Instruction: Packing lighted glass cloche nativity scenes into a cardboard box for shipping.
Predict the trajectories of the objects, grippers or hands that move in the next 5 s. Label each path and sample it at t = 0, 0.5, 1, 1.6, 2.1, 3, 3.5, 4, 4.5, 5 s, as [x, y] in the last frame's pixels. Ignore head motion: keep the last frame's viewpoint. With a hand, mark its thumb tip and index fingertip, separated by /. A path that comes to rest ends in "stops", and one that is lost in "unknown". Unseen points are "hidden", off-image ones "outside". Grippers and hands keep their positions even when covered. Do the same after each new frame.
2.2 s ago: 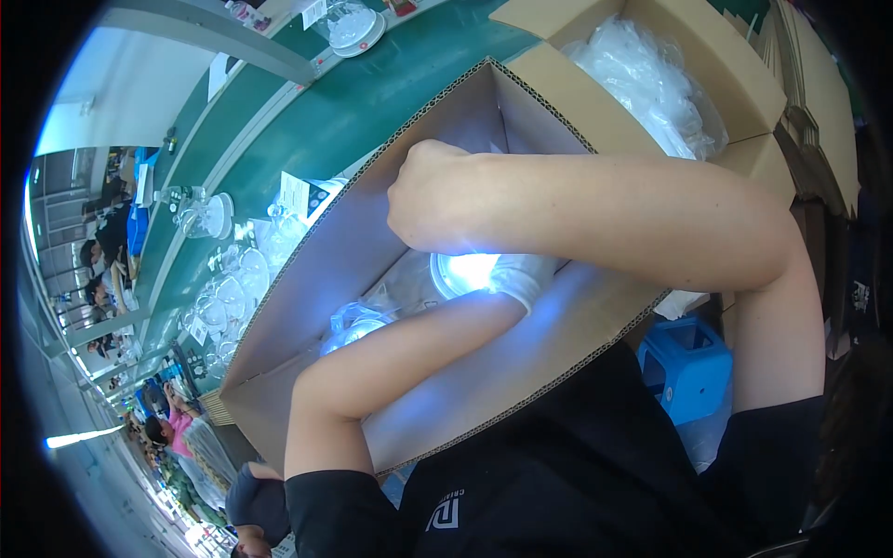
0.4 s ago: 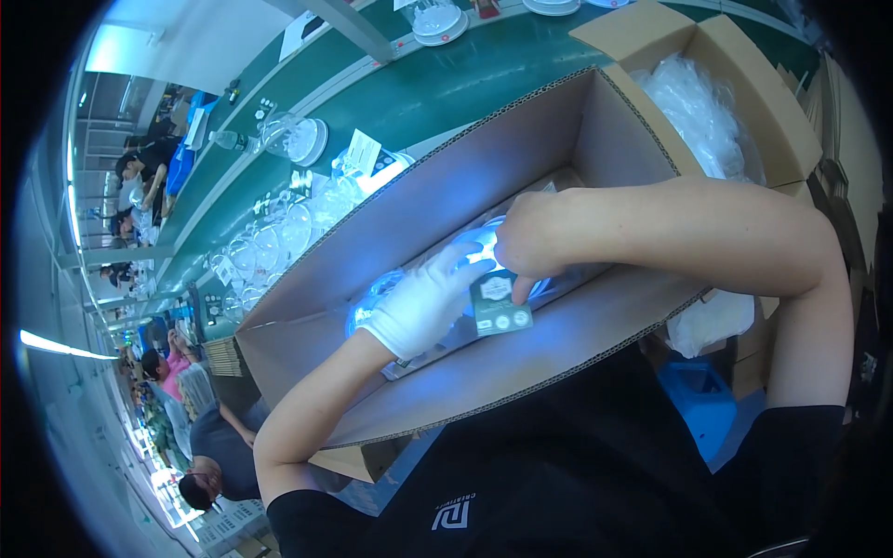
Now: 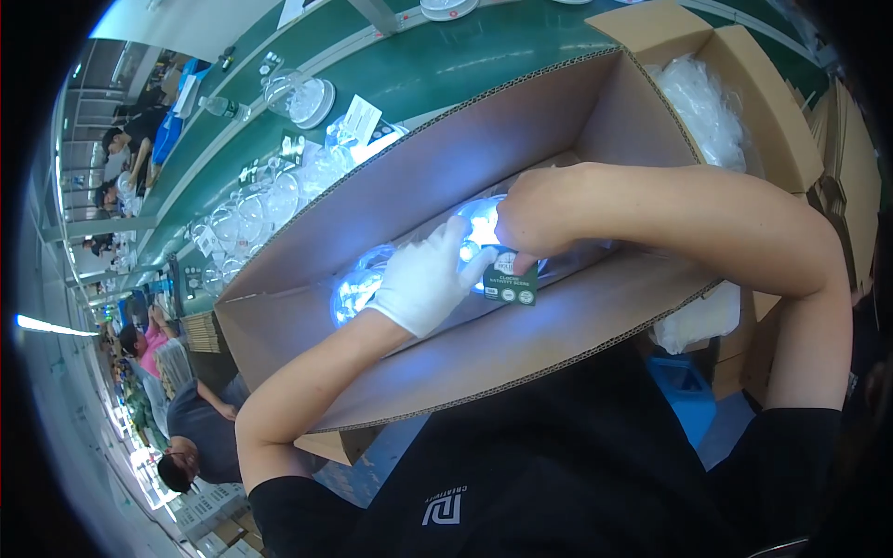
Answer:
long open cardboard box: [460, 258] [460, 258] [460, 258] [460, 258] [460, 258] [460, 258] [462, 265] [468, 232] [461, 181] [461, 181]
glass nativity cloche with green tag: [481, 240] [467, 271] [449, 281] [441, 265] [444, 267] [455, 258] stops
glass nativity cloche with green tag: [446, 7] [446, 7] [446, 7] [446, 7] [446, 7] [446, 7] [446, 7] outside outside [547, 47]
clear plastic liner bag: [558, 258] [545, 235] [542, 241] [530, 249] [547, 219] [536, 207] [536, 207] [536, 207] [536, 207] hidden
left hand: [487, 255]/[460, 224] [437, 294]/[429, 279] [432, 310]/[425, 296] [426, 275]/[419, 264] [438, 270]/[425, 258] [446, 276]/[438, 260] outside/[441, 17] [446, 0]/outside outside unknown
right hand: [525, 275]/[537, 241] [551, 237]/[566, 215] [522, 242]/[507, 232] [505, 235]/[512, 229] [595, 274]/[584, 268] [571, 100]/[541, 70] [575, 178]/[554, 127] [570, 176]/[556, 123] [577, 120]/[564, 76] outside

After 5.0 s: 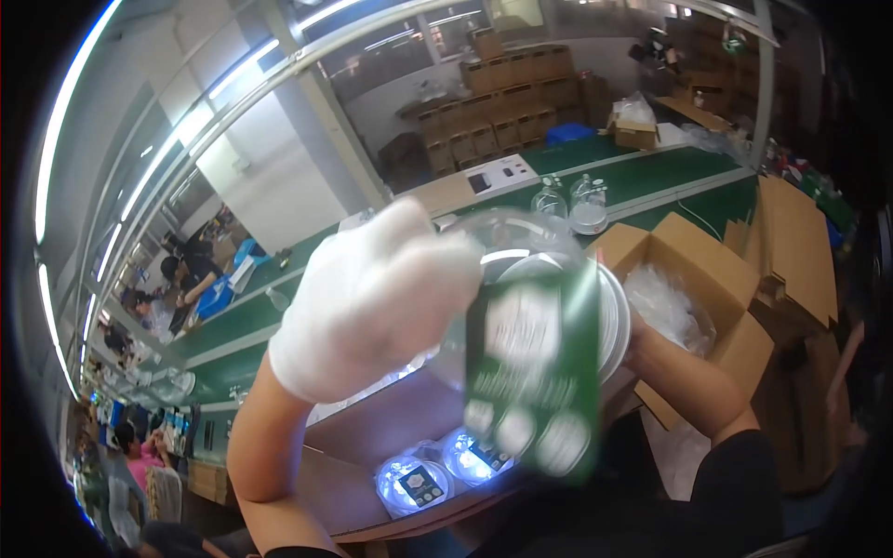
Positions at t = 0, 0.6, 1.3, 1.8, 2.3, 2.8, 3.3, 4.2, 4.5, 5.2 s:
glass nativity cloche with green tag: [530, 307] [479, 352] [468, 342] [496, 335] [551, 368] [631, 327] [511, 324] [511, 371] [510, 420] [522, 437]
left hand: [442, 286]/[469, 265] [441, 429]/[461, 361] [462, 403]/[399, 351] [530, 406]/[558, 360] [468, 489]/[429, 453] [557, 395]/[539, 335] [452, 396]/[441, 360] [449, 399]/[438, 384] [469, 457]/[479, 449] [499, 442]/[508, 425]
right hand: [599, 246]/[533, 270] [564, 318]/[524, 303] [575, 321]/[524, 308] [603, 327]/[548, 314] [602, 326]/[552, 312] unknown

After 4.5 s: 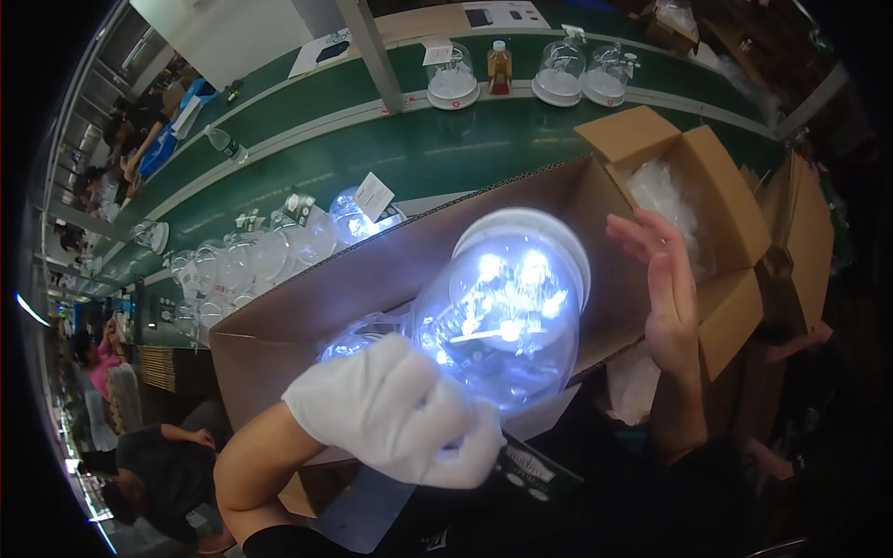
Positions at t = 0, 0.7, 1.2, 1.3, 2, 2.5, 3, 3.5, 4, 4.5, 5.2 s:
long open cardboard box: [405, 314] [405, 314] [405, 314] [405, 314] [405, 314] [405, 314] [438, 379] [448, 372] [453, 371] [468, 346] [468, 346]
glass nativity cloche with green tag: [500, 318] [509, 332] [537, 326] [535, 323] [534, 320] [525, 319] [519, 334] [529, 339] [538, 341] [540, 310] [525, 314]
clear plastic liner bag: hidden [548, 279] hidden hidden hidden [483, 291] [502, 298] [510, 293] [534, 290] [551, 351] [568, 332]
left hand: [456, 398]/[483, 405] [494, 365]/[517, 349] [585, 301]/[586, 289] [585, 301]/[586, 289] [550, 304]/[564, 298] [544, 338]/[553, 326] [561, 385]/[562, 372] [566, 391]/[566, 382] [565, 373]/[569, 363] [547, 309]/[560, 296] [529, 300]/[539, 288]
right hand: [662, 249]/[639, 210] [630, 294]/[608, 274] [636, 352]/[642, 289] [622, 343]/[641, 290] [634, 295]/[632, 267] [557, 260]/[548, 255] [560, 286]/[552, 285] [556, 281]/[561, 274] [588, 281]/[582, 268] [629, 373]/[633, 364] [574, 308]/[569, 302]

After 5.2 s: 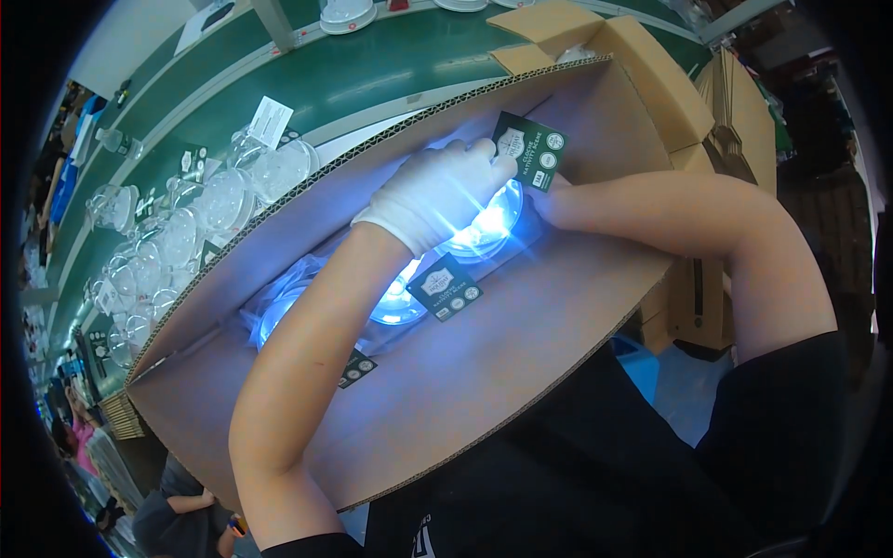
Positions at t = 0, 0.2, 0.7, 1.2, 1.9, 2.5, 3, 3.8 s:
glass nativity cloche with green tag: [474, 209] [475, 207] [494, 217] [490, 209] [481, 212] [489, 202] [484, 207] [484, 207]
clear plastic liner bag: [519, 234] [521, 232] [536, 246] [533, 242] [553, 131] [553, 131] [553, 131] hidden
clear plastic bag: hidden hidden hidden hidden [599, 97] [604, 96] [680, 41] [608, 38]
left hand: [477, 188]/[486, 171] [481, 187]/[490, 170] [506, 204]/[513, 189] [507, 220]/[513, 210] [489, 215]/[495, 198] [539, 231]/[546, 217] [593, 133]/[626, 79] [196, 338]/[179, 279]
right hand: [520, 208]/[512, 204] [535, 207]/[527, 203] [575, 251]/[568, 245] [585, 263]/[587, 258] [638, 134]/[640, 123] [588, 123]/[590, 108] [697, 47]/[698, 48] [678, 187]/[622, 74]

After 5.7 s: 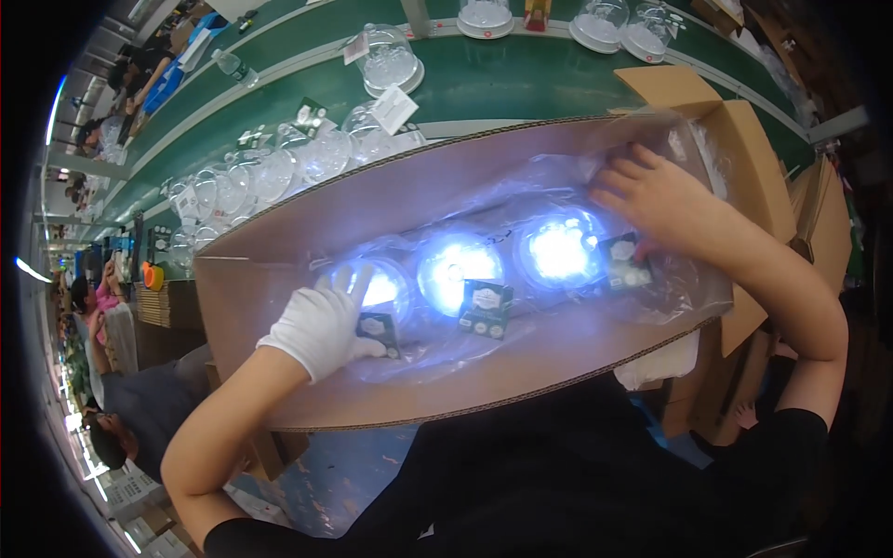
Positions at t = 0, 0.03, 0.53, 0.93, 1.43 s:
long open cardboard box: [467, 272] [467, 272] [467, 272] [467, 272] [459, 238]
clear plastic bag: [502, 265] [502, 265] [495, 263] [451, 280] [494, 299]
left hand: [366, 337]/[353, 279] [366, 334]/[353, 275] [307, 306]/[309, 292] [312, 317]/[306, 287] [205, 425]/[193, 396]
right hand: [640, 246]/[605, 196] [642, 254]/[606, 199] [641, 283]/[587, 209] [618, 292]/[583, 228] [457, 404]/[514, 389]

